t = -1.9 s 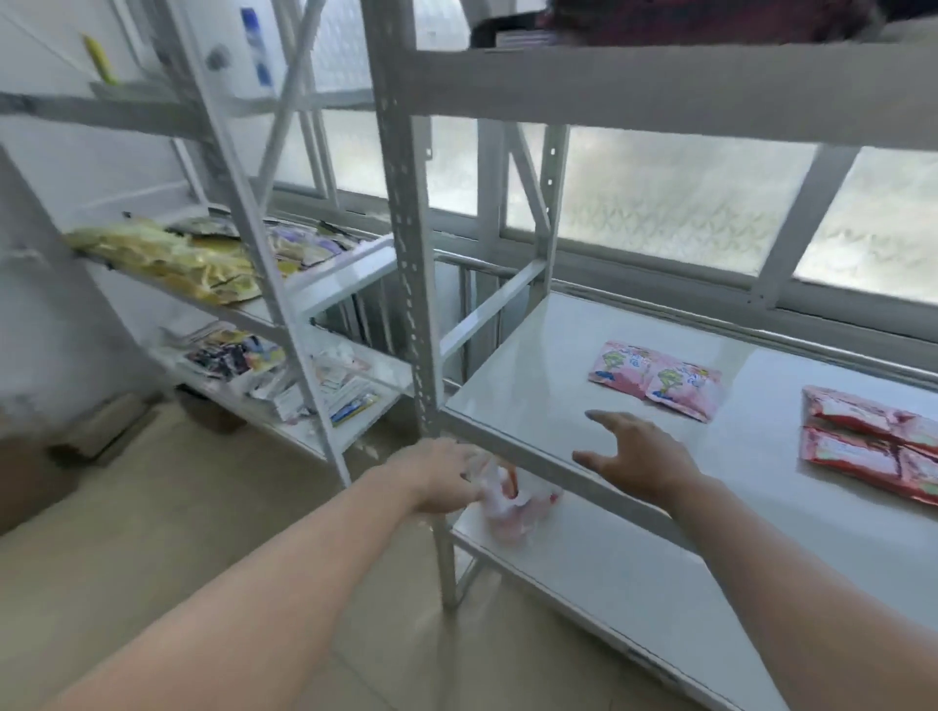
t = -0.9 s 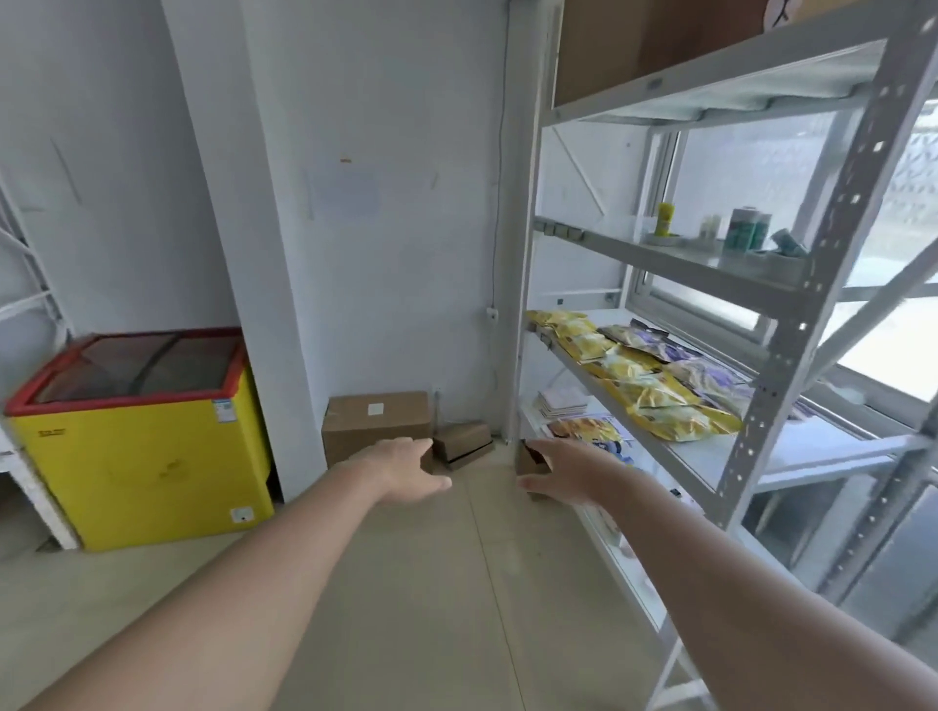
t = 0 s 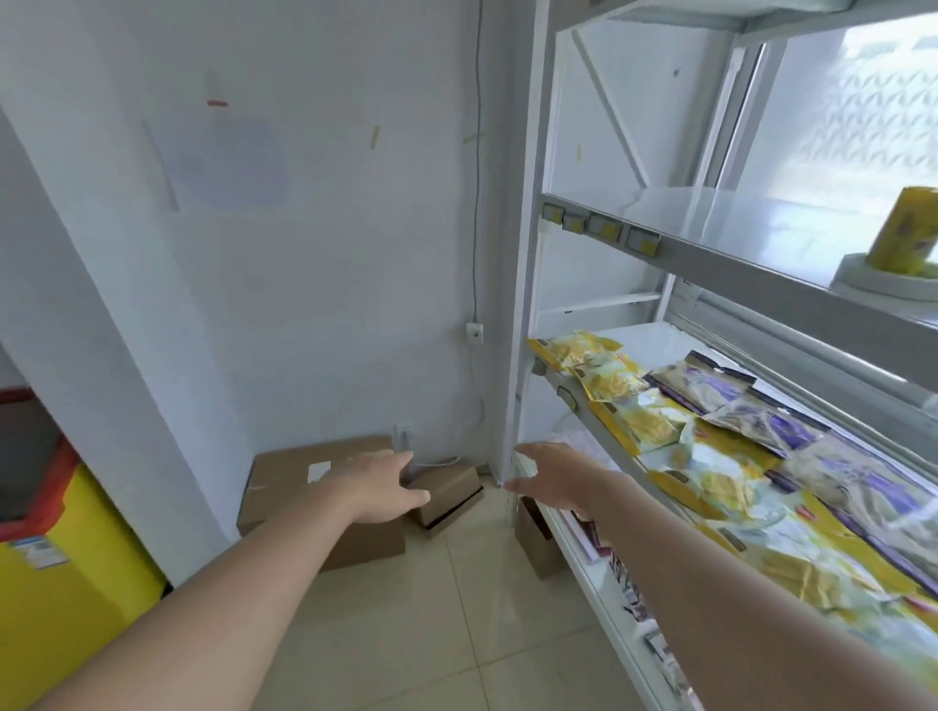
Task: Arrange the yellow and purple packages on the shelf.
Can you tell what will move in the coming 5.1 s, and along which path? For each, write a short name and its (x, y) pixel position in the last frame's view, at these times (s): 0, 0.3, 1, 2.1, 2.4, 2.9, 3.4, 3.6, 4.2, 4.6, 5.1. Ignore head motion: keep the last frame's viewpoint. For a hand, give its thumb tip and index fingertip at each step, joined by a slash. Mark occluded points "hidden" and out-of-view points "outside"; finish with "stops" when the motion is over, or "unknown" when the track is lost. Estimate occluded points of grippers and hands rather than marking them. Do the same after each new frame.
yellow snack bag: (714, 476) (714, 476) (714, 476) (714, 476) (714, 476) (707, 471) (700, 472) (703, 470) (701, 475) (694, 465) (691, 469)
yellow snack bag: (806, 557) (806, 557) (806, 557) (806, 557) (806, 557) (806, 557) (806, 557) (806, 557) (779, 536) (775, 514) (777, 536)
yellow snack bag: (894, 633) (894, 633) (894, 633) (894, 633) (894, 633) (894, 633) (894, 633) (894, 633) (894, 633) (933, 676) (901, 671)
left hand: (429, 490)/(411, 450) (452, 401)/(443, 375) (537, 357)/(542, 337) (602, 367)/(626, 355) (601, 383)/(626, 373) (644, 430)/(672, 416) (650, 427)/(671, 415) (652, 425)/(674, 413) (713, 486)/(732, 468) (746, 495)/(764, 468) (808, 575)/(830, 543)
right hand: (505, 478)/(515, 443) (505, 411)/(522, 391) (589, 350)/(613, 345) (624, 394)/(658, 397) (624, 393)/(657, 397) (676, 437)/(715, 452) (657, 429)/(699, 436) (661, 421)/(706, 430) (745, 511)/(803, 522) (818, 523)/(879, 540) (834, 596)/(908, 606)

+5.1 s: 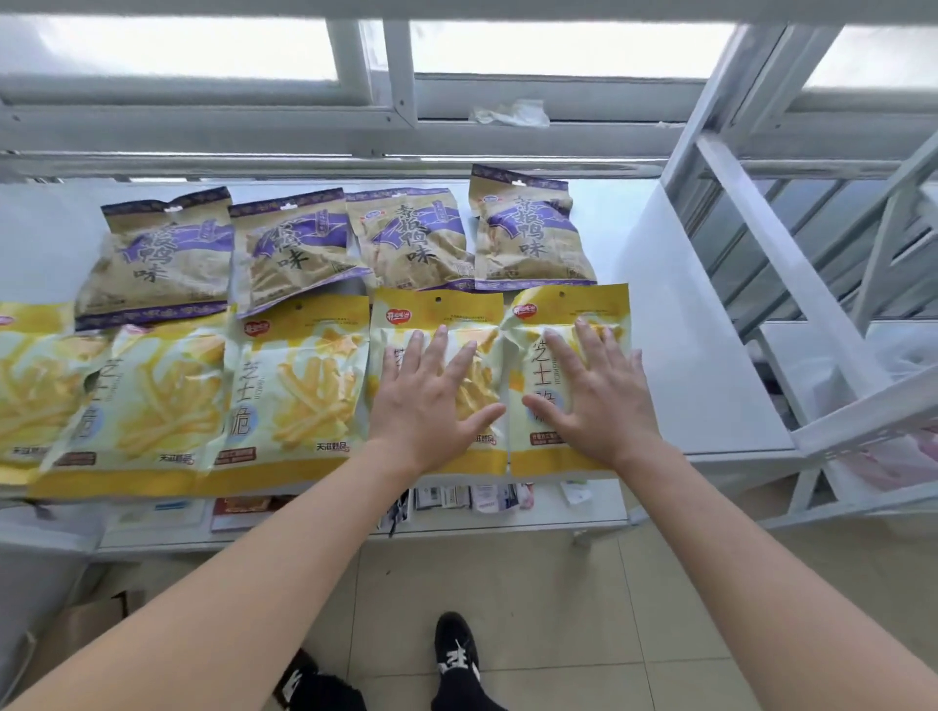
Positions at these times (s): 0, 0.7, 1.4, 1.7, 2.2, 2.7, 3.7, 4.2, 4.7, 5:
yellow snack bag: (437, 381) (442, 383) (505, 390) stops
yellow snack bag: (572, 378) (579, 368) hidden hidden hidden hidden hidden hidden (558, 342) hidden
purple and tan snack bag: (161, 258) (161, 258) (134, 246) outside (13, 227) (20, 232) (11, 223) stops
purple and tan snack bag: (296, 249) (296, 249) (272, 247) (209, 230) (149, 223) (128, 235) (115, 231) stops
purple and tan snack bag: (412, 240) (412, 240) (412, 240) hidden hidden hidden (385, 234) (246, 256) (240, 245) (226, 241)
purple and tan snack bag: (528, 230) (528, 230) (528, 230) (528, 230) (528, 230) (528, 230) (528, 230) (528, 230) (472, 220) (333, 226)
left hand: (501, 403)/(471, 338) (420, 377)/(388, 304) (153, 266)/(146, 229) (15, 262)/(11, 229) (16, 250)/outside outside/(3, 216) outside (241, 259)/(228, 219) (273, 255)/(263, 216) (263, 252)/(248, 208)
right hand: (528, 395)/(551, 333) (508, 383)/(530, 324) (229, 274)/(259, 257) (152, 247)/(173, 225) (65, 240)/(111, 202) (46, 251)/(90, 209) (294, 240)/(333, 211) (265, 218)/(278, 209) (419, 223)/(447, 213) (293, 244)/(321, 216)

